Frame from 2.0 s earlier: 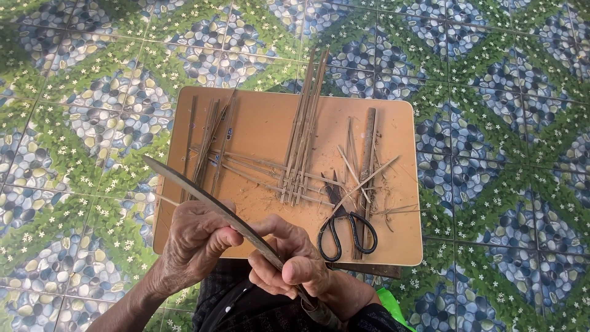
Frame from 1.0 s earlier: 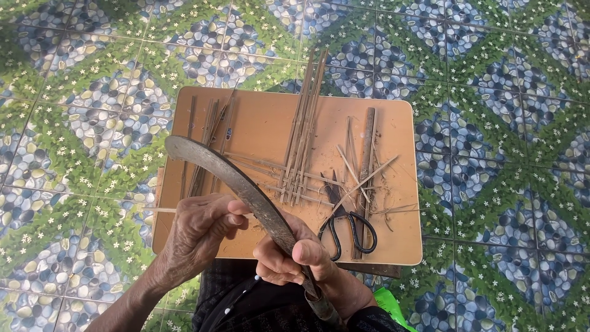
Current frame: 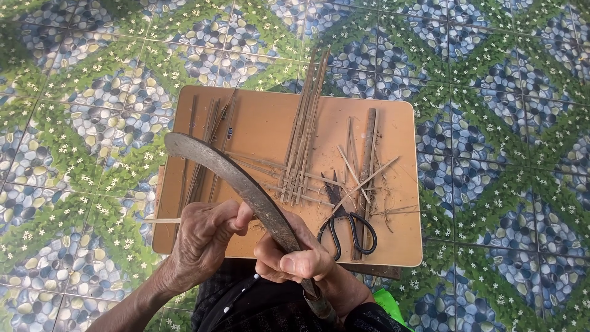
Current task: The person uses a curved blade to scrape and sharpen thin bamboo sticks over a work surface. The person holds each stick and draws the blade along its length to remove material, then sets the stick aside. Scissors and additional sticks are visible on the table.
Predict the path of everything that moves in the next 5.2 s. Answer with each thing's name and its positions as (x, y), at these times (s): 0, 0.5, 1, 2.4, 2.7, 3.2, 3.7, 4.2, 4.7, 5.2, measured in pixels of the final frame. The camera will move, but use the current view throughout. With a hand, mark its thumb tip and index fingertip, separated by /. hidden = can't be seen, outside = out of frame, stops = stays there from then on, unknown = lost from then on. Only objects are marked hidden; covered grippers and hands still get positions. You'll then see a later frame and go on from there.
thin bamboo strip: (189, 220) (191, 224) (193, 233) (189, 226) (191, 230) (192, 236) (193, 239) stops
left hand: (237, 219)/(241, 227) (242, 221)/(243, 230) (246, 224)/(258, 214) (234, 219)/(242, 219) (235, 220)/(238, 228) (235, 224)/(243, 227) (239, 224)/(246, 230) (241, 224)/(251, 228) (241, 226)/(252, 230) (241, 226)/(251, 235)
right hand: (279, 265)/(245, 231) (281, 266)/(250, 232) (287, 266)/(242, 221) (281, 262)/(237, 225) (281, 259)/(246, 229) (281, 262)/(248, 234) (284, 262)/(252, 235) (284, 262)/(255, 235) stops

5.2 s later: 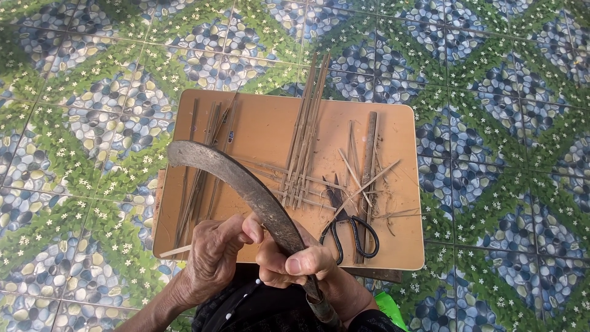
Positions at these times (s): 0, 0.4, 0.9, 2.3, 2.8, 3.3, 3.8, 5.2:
curved sickle blade: (258, 198) (258, 197) (261, 190) (261, 190) (260, 192) (258, 186) stops
thin bamboo strip: (196, 246) (196, 243) (195, 243) (189, 245) (183, 245) (185, 244) (186, 241) (181, 237)
left hand: (243, 230)/(254, 239) (247, 233)/(252, 240) (246, 233)/(248, 242) (245, 226)/(258, 218) (238, 224)/(256, 222) (246, 225)/(257, 214) (249, 220)/(258, 214) (239, 212)/(239, 227)
right hand: (287, 266)/(261, 243) (285, 267)/(250, 243) (283, 261)/(260, 234) (275, 249)/(252, 222) (272, 248)/(253, 217) (272, 245)/(250, 223) (271, 238)/(261, 212) (266, 230)/(247, 206)

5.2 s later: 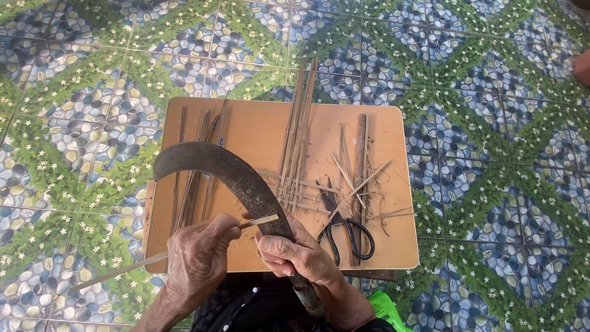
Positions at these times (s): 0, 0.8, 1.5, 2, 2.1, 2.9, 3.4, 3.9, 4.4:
curved sickle blade: (253, 192) (250, 198) (240, 195) (239, 195) (238, 198) (229, 203) (224, 203) (216, 208) (216, 210)
thin bamboo strip: (175, 253) (179, 256) (189, 253) (188, 252) (188, 254) (200, 250) (200, 251) (200, 252) (204, 252)
left hand: (235, 224)/(235, 239) (236, 227)/(237, 237) (231, 231)/(233, 237) (232, 229)/(235, 231) (232, 229)/(233, 237) (234, 231)/(234, 242) (225, 234)/(231, 239) (221, 239)/(229, 244) (225, 237)/(225, 252)
right hand: (263, 241)/(242, 217) (259, 244)/(250, 224) (253, 246)/(230, 210) (250, 245)/(224, 214) (248, 244)/(228, 211) (243, 249)/(217, 223) (239, 249)/(214, 224) (233, 252)/(227, 239) (231, 254)/(221, 231)

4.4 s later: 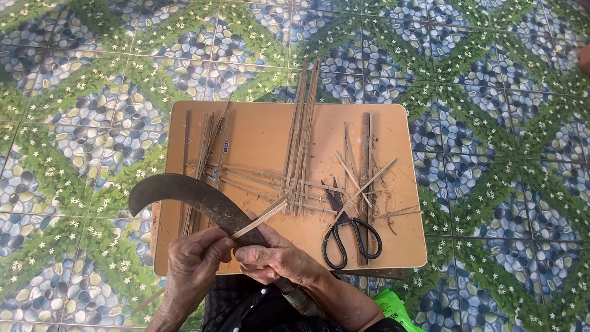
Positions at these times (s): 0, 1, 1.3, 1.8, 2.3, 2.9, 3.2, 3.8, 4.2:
curved sickle blade: (222, 211) (222, 213) (222, 210) (219, 212) (215, 217) (224, 215) (225, 220) (230, 218) (233, 225)
thin bamboo strip: (212, 254) (219, 252) (220, 249) (223, 250) (227, 251) (238, 247) (236, 255) (224, 265) (235, 246)
left hand: (232, 238)/(232, 253) (230, 243)/(233, 252) (225, 244)/(233, 245) (228, 247)/(232, 246) (226, 251)/(230, 254) (232, 253)/(236, 254) (230, 262)/(235, 262) (216, 272)/(222, 270) (226, 255)/(229, 260)
right hand: (239, 255)/(228, 232) (241, 255)/(231, 240) (237, 253)/(217, 237) (238, 256)/(228, 248) (237, 259)/(219, 244) (249, 265)/(224, 243) (252, 267)/(220, 252) (257, 269)/(219, 239) (256, 269)/(218, 246)

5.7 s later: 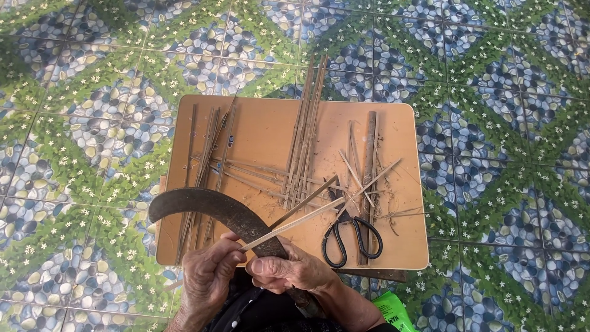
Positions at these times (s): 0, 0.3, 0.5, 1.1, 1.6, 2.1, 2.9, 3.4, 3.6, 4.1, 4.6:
curved sickle blade: (241, 220) (239, 221) (236, 226) (233, 224) (235, 229) (233, 228) (230, 215) (346, 170) (392, 163) (389, 170) (285, 193)
thin bamboo strip: (254, 243) (257, 247) (257, 243) (235, 233) (230, 234) (235, 238) (244, 229) (230, 185) (243, 182) (255, 183) (215, 184)
pale bamboo sliver: hidden hidden hidden hidden hidden hidden hidden (392, 149) (433, 156) (368, 166) (369, 168)
left hand: (240, 252)/(243, 259) (245, 251)/(246, 257) (241, 249)/(240, 256) (228, 243)/(238, 253) (228, 243)/(239, 250) (228, 246)/(239, 237) (232, 239)/(237, 239) (222, 229)/(241, 228) (229, 229)/(244, 226) (234, 230)/(247, 224) (203, 224)/(213, 220)
right hand: (253, 264)/(225, 238) (252, 266)/(224, 248) (248, 265)/(228, 255) (245, 265)/(226, 253) (247, 271)/(213, 238) (249, 273)/(214, 246) (240, 253)/(226, 220) (339, 208)/(324, 170) (380, 195)/(368, 160) (402, 194)/(352, 177) (307, 225)/(263, 195)

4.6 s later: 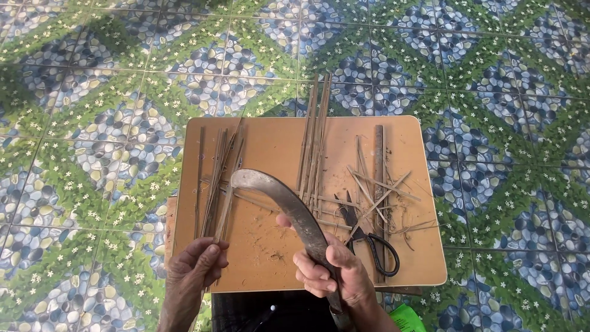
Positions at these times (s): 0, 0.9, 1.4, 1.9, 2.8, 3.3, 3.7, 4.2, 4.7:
curved sickle blade: (302, 219) (276, 211) (209, 256) (199, 281) (191, 301) (207, 286) (201, 291) (205, 287) (211, 280)
thin bamboo strip: (226, 207) (229, 218) (244, 210) (254, 237) (246, 259) (233, 279) (239, 263) (247, 268) (230, 283)
left hand: (216, 249)/(226, 245) (212, 257)/(220, 251) (212, 260)/(229, 252) (210, 295)/(223, 281) (205, 329)/(209, 317) (199, 329)/(208, 327) (201, 307)/(207, 316) (210, 312)/(215, 304) (194, 325)/(206, 329)
right hand: (329, 254)/(279, 220) (302, 235)/(260, 206) (231, 305)/(245, 219) (230, 330)/(247, 234) outside/(246, 260) outside/(246, 246) outside/(247, 243) (242, 330)/(254, 241) (240, 330)/(253, 238)

